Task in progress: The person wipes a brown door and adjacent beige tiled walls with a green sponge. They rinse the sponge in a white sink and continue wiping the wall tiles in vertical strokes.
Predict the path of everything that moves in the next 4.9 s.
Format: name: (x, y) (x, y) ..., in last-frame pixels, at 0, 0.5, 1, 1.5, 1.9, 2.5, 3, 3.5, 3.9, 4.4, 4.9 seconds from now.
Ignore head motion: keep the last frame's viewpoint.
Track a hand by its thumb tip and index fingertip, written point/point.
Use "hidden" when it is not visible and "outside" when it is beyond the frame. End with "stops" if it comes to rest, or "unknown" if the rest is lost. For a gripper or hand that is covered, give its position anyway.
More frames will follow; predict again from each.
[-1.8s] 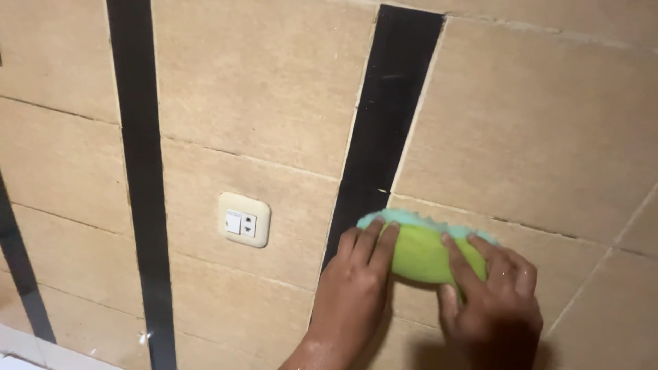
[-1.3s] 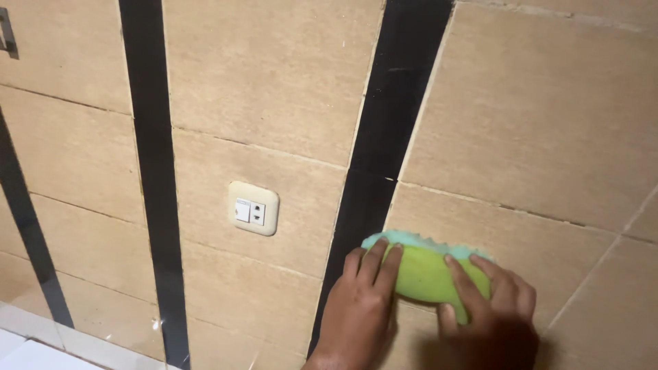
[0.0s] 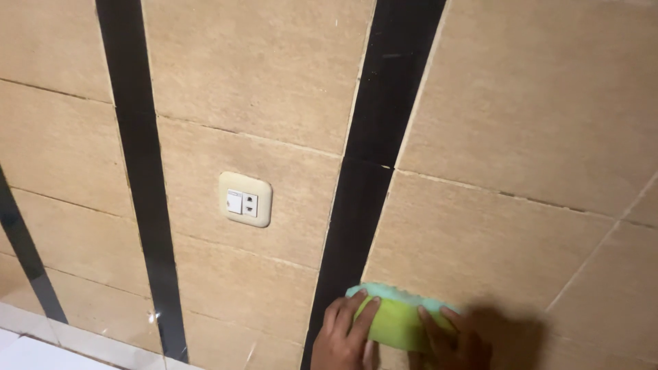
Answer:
green sponge: (399, 319) (399, 332) (414, 346) (447, 334) (461, 330) (484, 331) (508, 339) (536, 336) (559, 340) (574, 354) outside
left hand: (372, 338)/(375, 302) (376, 348)/(377, 317) (389, 366)/(394, 326) (421, 354)/(429, 315) (425, 359)/(436, 312) (448, 353)/(457, 310) (474, 350)/(489, 314) (503, 341)/(518, 315) (520, 359)/(533, 327) (531, 359)/(549, 328) outside/(529, 354)
right hand: (416, 346)/(424, 316) (425, 353)/(435, 325) (435, 366)/(439, 340) (465, 360)/(473, 329) (480, 362)/(493, 325) (508, 365)/(524, 326) (525, 366)/(537, 334) outside/(575, 335) outside/(597, 333) outside/(611, 348) unknown

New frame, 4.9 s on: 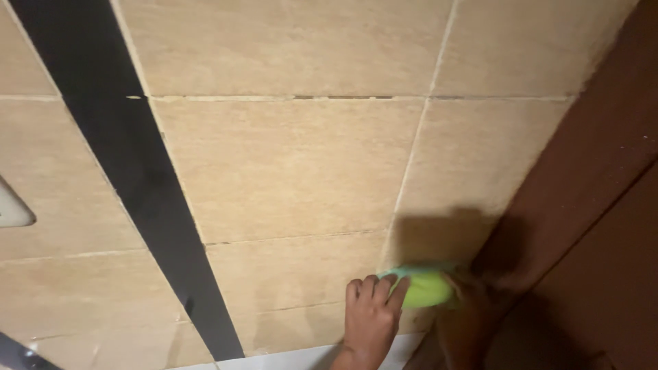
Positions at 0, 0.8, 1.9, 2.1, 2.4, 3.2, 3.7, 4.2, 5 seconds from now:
green sponge: (421, 288) (401, 303) (373, 325) (368, 329) (368, 330) (288, 345) (270, 349) (264, 354) (280, 321)
left hand: (396, 302)/(406, 276) (380, 317)/(385, 293) (351, 340)/(355, 316) (345, 341)/(352, 321) (341, 342)/(348, 325) (261, 368)/(265, 340) outside/(242, 347) outside/(236, 350) (251, 353)/(244, 318)

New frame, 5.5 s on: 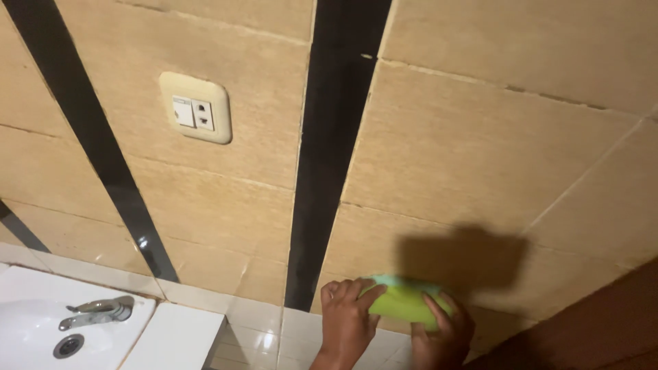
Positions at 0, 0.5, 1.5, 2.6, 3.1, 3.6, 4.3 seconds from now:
green sponge: (404, 299) (432, 275) (419, 252) (423, 211) (435, 193) (431, 195) (482, 198)
left hand: (376, 313)/(384, 286) (399, 287)/(414, 258) (383, 270)/(397, 236) (379, 229)/(394, 188) (383, 223)/(395, 171) (387, 218)/(401, 169) (433, 221)/(453, 170)
right hand: (418, 313)/(429, 296) (444, 296)/(460, 272) (434, 279)/(450, 245) (432, 235)/(453, 201) (442, 229)/(470, 185) (454, 231)/(470, 181) (509, 232)/(529, 185)

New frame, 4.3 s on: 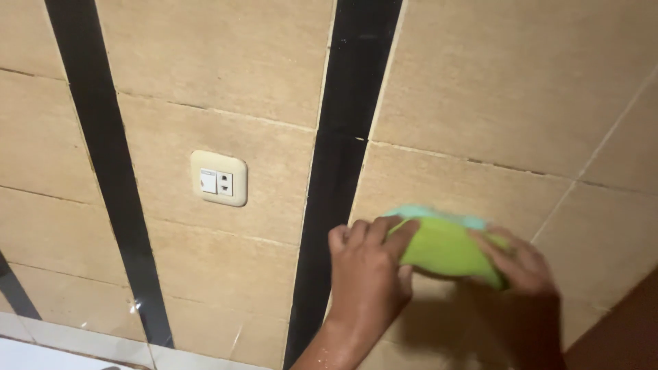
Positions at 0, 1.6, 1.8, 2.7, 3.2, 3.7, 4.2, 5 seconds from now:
green sponge: (442, 244) (401, 366) (356, 368) outside outside (176, 308) (172, 261) (148, 242)
left hand: (402, 267)/(413, 220) outside/(369, 345) outside/(321, 358) outside outside/(107, 367) (127, 331)/(136, 289) (138, 282)/(140, 247) (117, 264)/(128, 235)
right hand: (473, 275)/(480, 231) (416, 369)/(422, 337) outside/(384, 351) unknown

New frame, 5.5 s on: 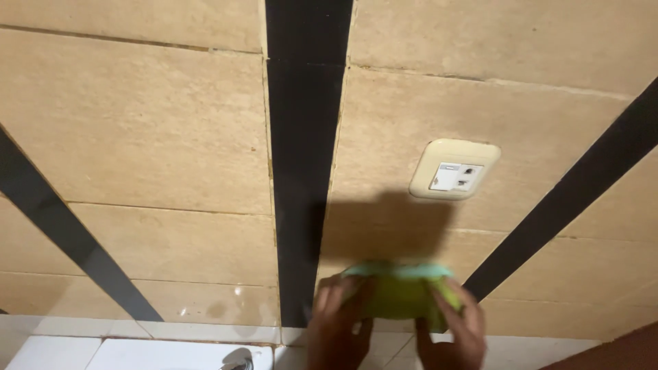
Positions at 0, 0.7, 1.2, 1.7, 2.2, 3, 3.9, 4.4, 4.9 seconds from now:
green sponge: (401, 292) (444, 279) (444, 291) (467, 268) (431, 256) (382, 194) (365, 258) (355, 301) (338, 327)
left hand: (364, 314)/(370, 280) (402, 303)/(413, 276) (403, 308)/(417, 279) (420, 287)/(436, 253) (380, 275)/(403, 240) (340, 238)/(341, 190) (326, 284)/(330, 246) (323, 334)/(328, 294) (315, 347)/(319, 320)
right hand: (420, 317)/(429, 285) (456, 303)/(474, 277) (458, 318)/(475, 288) (476, 289)/(495, 257) (443, 291)/(475, 256) (412, 244)/(437, 187) (393, 293)/(397, 252) (374, 329)/(381, 299) (356, 349)/(360, 323)

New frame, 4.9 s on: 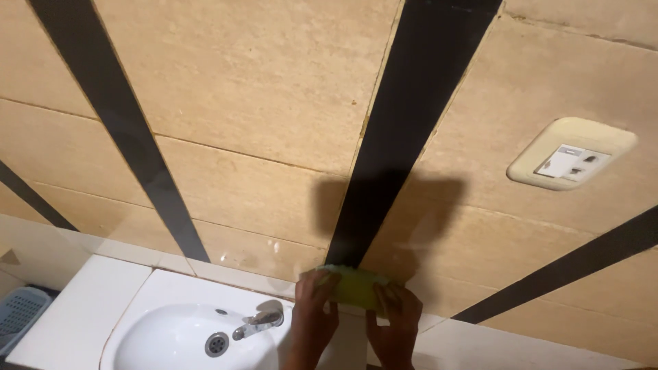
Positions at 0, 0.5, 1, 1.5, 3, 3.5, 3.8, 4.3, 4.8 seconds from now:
green sponge: (356, 287) (362, 292) (391, 300) (411, 307) (402, 294) (374, 303) (361, 301) (343, 293) (323, 293)
left hand: (331, 301)/(338, 277) (339, 307)/(345, 286) (364, 314)/(368, 292) (379, 320)/(385, 299) (379, 309)/(388, 284) (349, 315)/(360, 293) (339, 315)/(345, 291) (324, 305)/(323, 284) (305, 306)/(304, 285)
right hand: (371, 310)/(378, 287) (374, 315)/(382, 294) (406, 317)/(413, 301) (422, 326)/(434, 309) (414, 308)/(423, 292) (388, 322)/(392, 301) (376, 321)/(375, 299) (358, 314)/(357, 293) (336, 313)/(333, 292)

